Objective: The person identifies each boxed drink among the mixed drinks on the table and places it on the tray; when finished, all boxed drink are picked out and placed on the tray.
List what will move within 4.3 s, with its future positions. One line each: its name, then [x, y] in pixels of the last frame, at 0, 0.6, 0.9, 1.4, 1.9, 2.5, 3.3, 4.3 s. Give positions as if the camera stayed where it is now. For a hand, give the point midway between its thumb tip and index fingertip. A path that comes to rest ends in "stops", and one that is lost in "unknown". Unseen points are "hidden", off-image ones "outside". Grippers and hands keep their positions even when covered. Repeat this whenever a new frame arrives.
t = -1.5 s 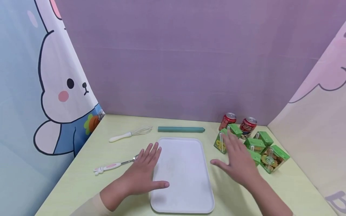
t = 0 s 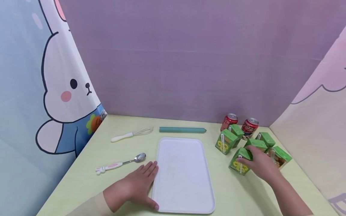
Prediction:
green drink carton with yellow flowers: [241, 161] [206, 144] [187, 141] [170, 139] stops
green drink carton with yellow flowers: [226, 142] [226, 142] [226, 142] [226, 142] [226, 142] [226, 142] [224, 142] [203, 135]
right hand: [239, 155] [204, 140] [184, 137] [166, 135] [164, 135] [193, 122] [220, 134] [200, 129]

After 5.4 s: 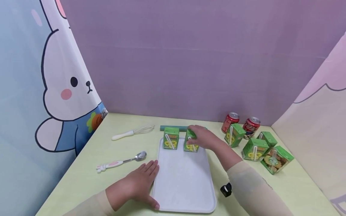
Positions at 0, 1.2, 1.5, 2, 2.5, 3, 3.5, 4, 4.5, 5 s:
green drink carton with yellow flowers: [235, 136] [233, 137] [233, 136] [229, 134] [216, 145] [188, 153] [171, 155] stops
right hand: [186, 134] [232, 128] [232, 129] [228, 125] [211, 137] [183, 149] [165, 150] [163, 150] [163, 151] [175, 139]

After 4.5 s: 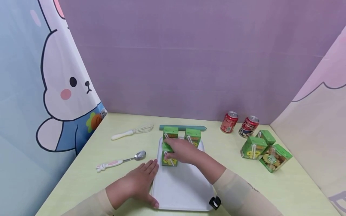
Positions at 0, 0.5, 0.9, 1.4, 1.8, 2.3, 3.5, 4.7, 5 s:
green drink carton with yellow flowers: [254, 148] [254, 148] [254, 148] [254, 148] [253, 150] [239, 145] [193, 156] stops
right hand: [162, 150] [175, 138] [218, 128] [247, 140] [249, 144] [238, 141] [190, 153] [226, 131] [259, 128]

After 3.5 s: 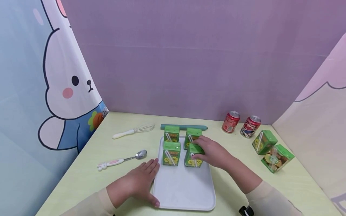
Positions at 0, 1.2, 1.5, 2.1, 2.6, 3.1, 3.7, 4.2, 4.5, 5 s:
green drink carton with fruit picture: [277, 158] [277, 158] [277, 158] [277, 158] [278, 163] [273, 160] [251, 154] [224, 166] [209, 172] [188, 178]
right hand: [191, 152] [227, 131] [260, 128] [281, 145] [279, 151] [274, 150] [248, 145] [220, 158] [204, 166] [182, 173]

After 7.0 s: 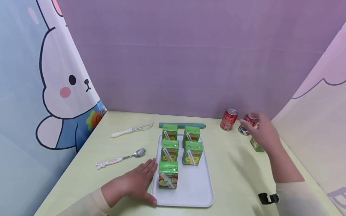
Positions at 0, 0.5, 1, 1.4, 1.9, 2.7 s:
green drink carton with yellow flowers: [257, 145] [257, 145] [259, 141] [258, 141] [253, 137] [230, 146]
right hand: [245, 118] [265, 125] [264, 131] [263, 131] [257, 127] [230, 136]

